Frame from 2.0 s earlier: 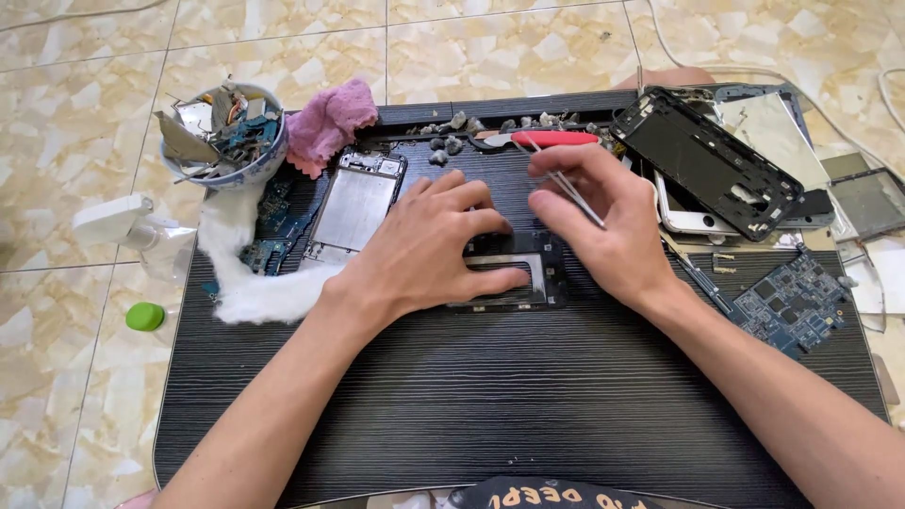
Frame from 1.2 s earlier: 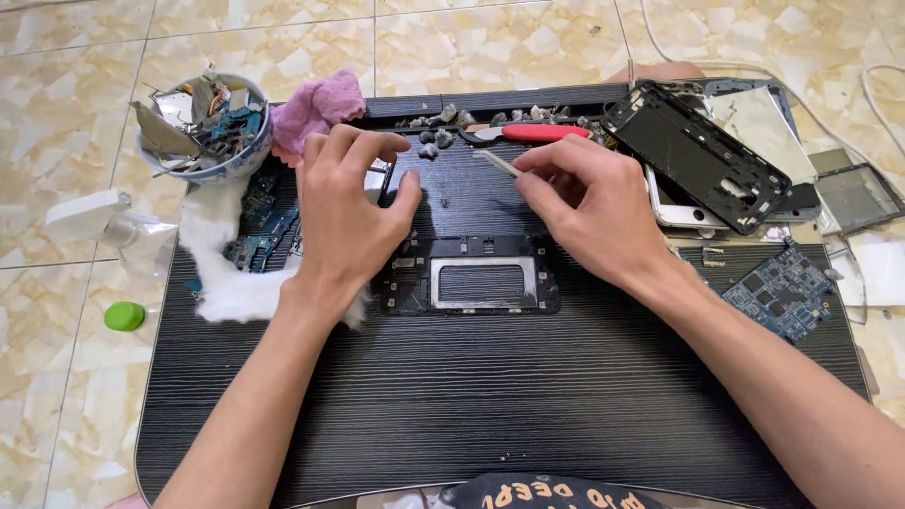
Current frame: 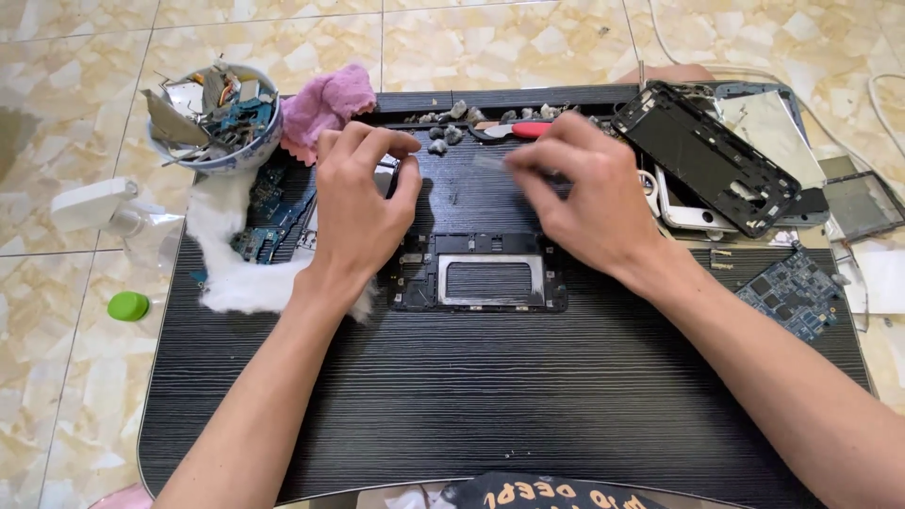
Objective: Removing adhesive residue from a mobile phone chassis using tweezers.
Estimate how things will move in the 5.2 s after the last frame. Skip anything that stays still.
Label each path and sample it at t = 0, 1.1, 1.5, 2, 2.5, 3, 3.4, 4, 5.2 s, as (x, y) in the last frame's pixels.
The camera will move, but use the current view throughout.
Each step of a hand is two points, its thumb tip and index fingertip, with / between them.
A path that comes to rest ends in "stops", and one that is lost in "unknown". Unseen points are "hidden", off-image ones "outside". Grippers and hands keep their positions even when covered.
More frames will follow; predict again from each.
black phone chassis with silver-rimmed opening: (479, 274) (479, 274) (479, 274) (479, 274) (479, 297) (472, 318) stops
metal tweezers: (506, 167) (412, 188) (425, 185) (414, 171) (407, 156) (407, 158) (403, 157) (402, 153) (426, 168)
pink cloth: (327, 107) (337, 114) (372, 71) (546, 109) (491, 256) (445, 251) (455, 180) (459, 187) (622, 110)
left hand: (408, 160)/(418, 150) (415, 199)/(412, 183) (418, 196)/(414, 178) (403, 183)/(396, 170) (392, 171)/(381, 161) (392, 171)/(384, 163) (393, 166)/(384, 165) (389, 167)/(381, 159) (412, 184)/(402, 169)
right hand: (518, 169)/(510, 167) (363, 106)/(395, 114) (429, 14)/(416, 29) (566, 10)/(494, 43) (496, 254)/(469, 231) (460, 252)/(440, 234) (465, 182)/(462, 181) (475, 173)/(437, 188) (618, 120)/(593, 106)

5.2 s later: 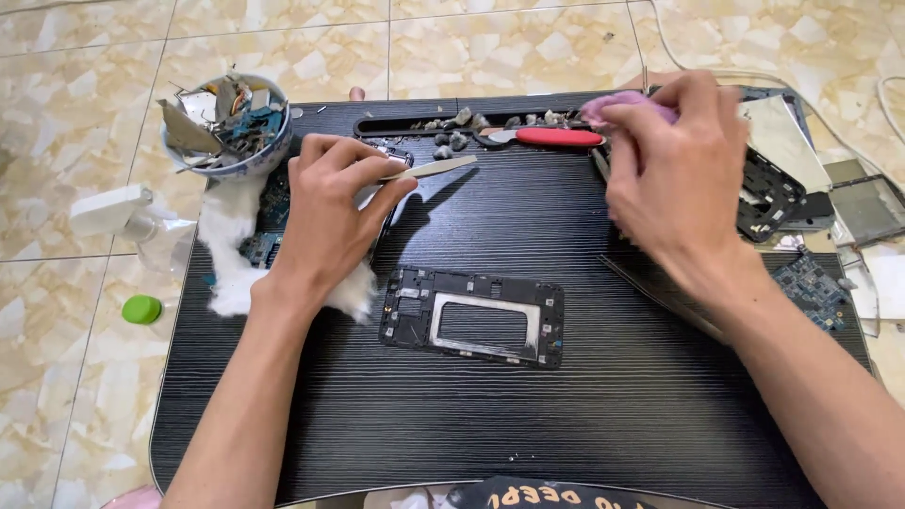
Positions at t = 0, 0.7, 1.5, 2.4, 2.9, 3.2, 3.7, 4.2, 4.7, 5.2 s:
black phone chassis with silver-rimmed opening: (472, 318) (472, 318) (472, 318) (472, 318) (481, 216) stops
metal tweezers: (428, 170) (453, 157) (455, 152) (480, 150) (504, 215) (497, 211) (491, 240) (492, 223) (491, 237) (489, 245)
pink cloth: (622, 109) (687, 154) stops
small gray cotton wad: (443, 151) hidden hidden (442, 151) (464, 226) (460, 214) (455, 224) (454, 204) (453, 223) (451, 234)
left hand: (415, 186)/(404, 171) (440, 168)/(432, 157) (439, 171)/(432, 157) (450, 219)/(424, 192) (454, 267)/(437, 194) (449, 250)/(441, 176) (449, 248)/(436, 180) stops
right hand: (620, 119)/(594, 106) (521, 248)/(512, 201) (501, 168)/(513, 96) (493, 148)/(498, 147) (523, 220)/(525, 214) (515, 216)/(518, 212) (510, 253)/(514, 253) (509, 235)/(515, 233) (507, 252)/(514, 248) (508, 257)/(517, 257)

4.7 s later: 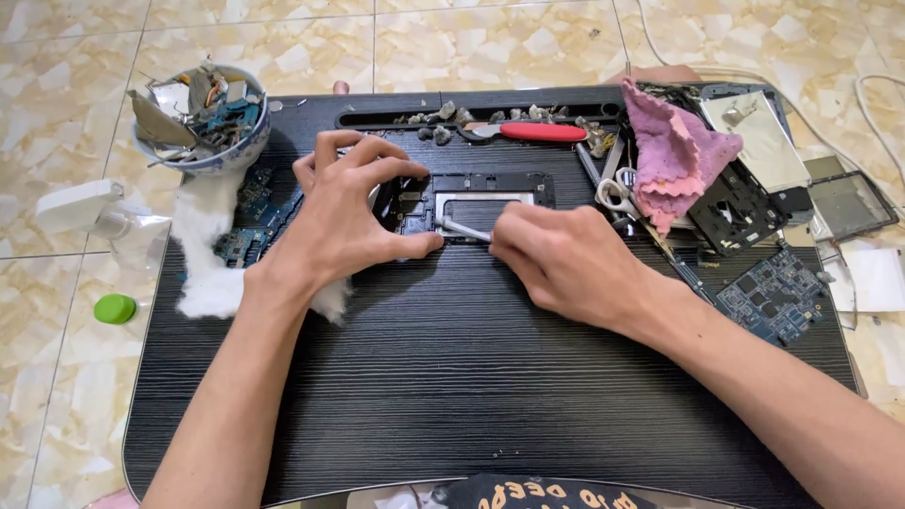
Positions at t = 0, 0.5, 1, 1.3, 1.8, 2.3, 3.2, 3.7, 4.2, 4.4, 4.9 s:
black phone chassis with silver-rimmed opening: (467, 209) (466, 210) (470, 214) (467, 215) (467, 215) (467, 215) (477, 203) (482, 195) (477, 200) stops
metal tweezers: (481, 236) (479, 244) (480, 181) (442, 168) (461, 161) (470, 181) (498, 171) (490, 187) (480, 191) (477, 200) (478, 200)
small gray cotton wad: (443, 222) (441, 232) (441, 171) (409, 158) (409, 155) hidden hidden hidden hidden hidden hidden
left hand: (437, 248)/(424, 179) (435, 250)/(422, 181) (440, 253)/(427, 184) (395, 168)/(400, 162) (388, 178)/(401, 159) (404, 157)/(404, 153) (451, 255)/(432, 170) (470, 229)/(445, 160) (468, 232)/(451, 165) stops
right hand: (497, 252)/(505, 247) (499, 256)/(508, 256) (498, 192)/(510, 193) (457, 166)/(468, 168) (483, 167)/(483, 161) (493, 189)/(493, 186) (521, 175)/(520, 164) (506, 183)/(502, 175) (498, 192)/(485, 184) (494, 198)/(481, 193) (493, 198)/(481, 196)

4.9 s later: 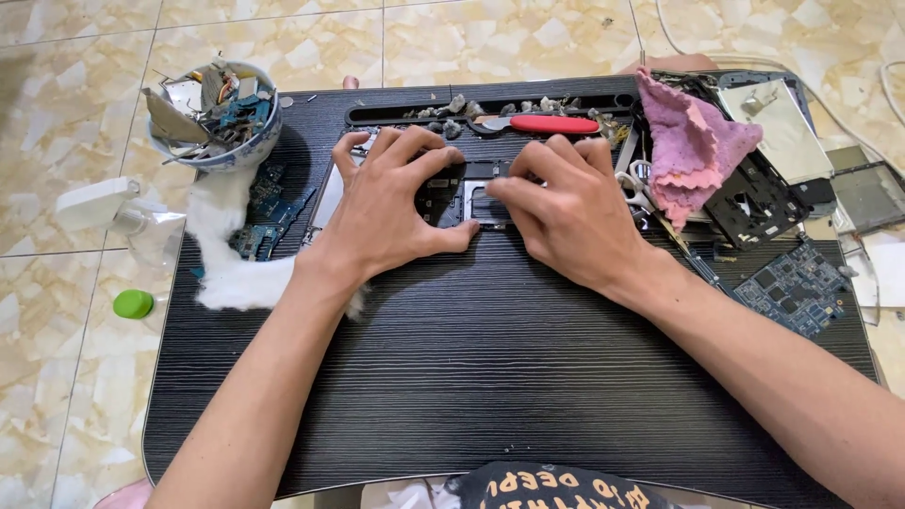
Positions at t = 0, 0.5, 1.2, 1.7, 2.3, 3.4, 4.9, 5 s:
metal tweezers: (488, 195) (489, 193) (489, 189) (527, 186) (527, 181) (520, 187) stops

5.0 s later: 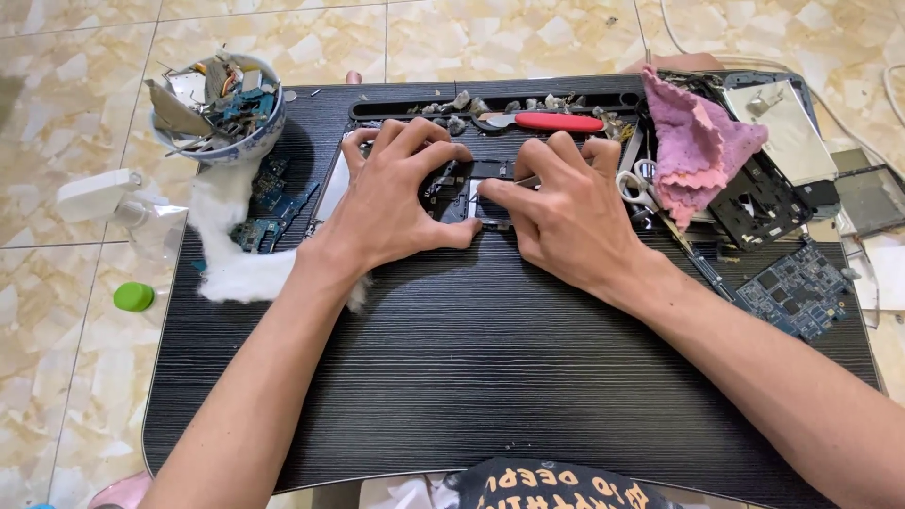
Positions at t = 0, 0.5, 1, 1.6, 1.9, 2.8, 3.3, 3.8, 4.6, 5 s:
black phone chassis with silver-rimmed opening: (489, 198) (491, 196) (493, 198) (493, 201) (492, 204) (492, 226) (483, 237) stops
metal tweezers: (523, 180) (524, 185) (527, 185) (527, 180) (547, 189) (512, 206) (507, 232) (499, 189) (516, 185) (519, 183)
left hand: (475, 229)/(468, 161) (476, 230)/(470, 160) (474, 230)/(472, 165) (475, 231)/(470, 167) (469, 234)/(463, 168) (431, 208)/(478, 143) (450, 176)/(462, 142) (476, 214)/(472, 158) (460, 201)/(467, 159) (460, 200)/(469, 161)
right hand: (511, 196)/(480, 189) (512, 197)/(481, 191) (510, 198)/(481, 191) (519, 192)/(492, 187) (524, 183)/(502, 172) (528, 215)/(518, 195) (524, 222)/(508, 226) (527, 184)/(505, 191) (514, 178)/(499, 197) (512, 180)/(496, 194)

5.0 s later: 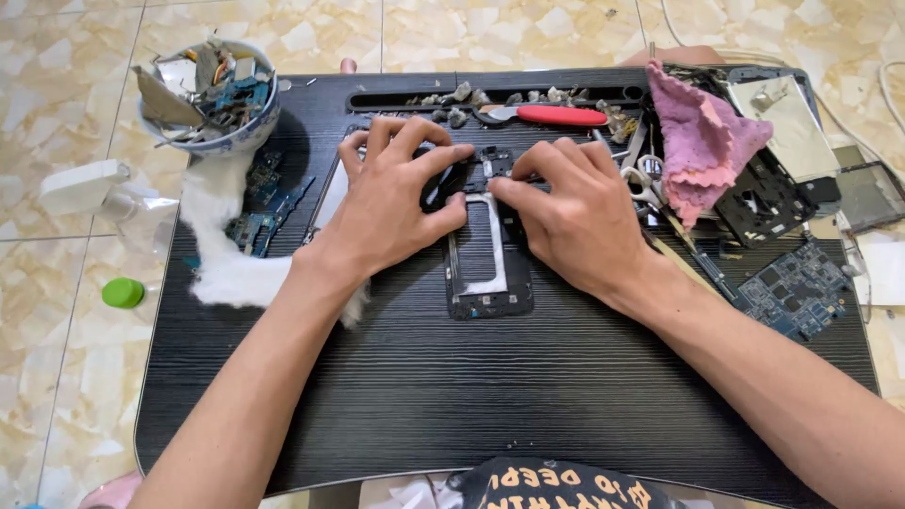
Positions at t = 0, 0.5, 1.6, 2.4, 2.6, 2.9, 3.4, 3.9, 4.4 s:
left hand: (460, 198)/(468, 157) (458, 195)/(466, 152) (489, 223)/(470, 137) (479, 210)/(470, 142) (479, 210)/(470, 143) (477, 200)/(468, 144) (457, 169)/(470, 145) (459, 159)/(468, 147) (462, 160)/(466, 148)

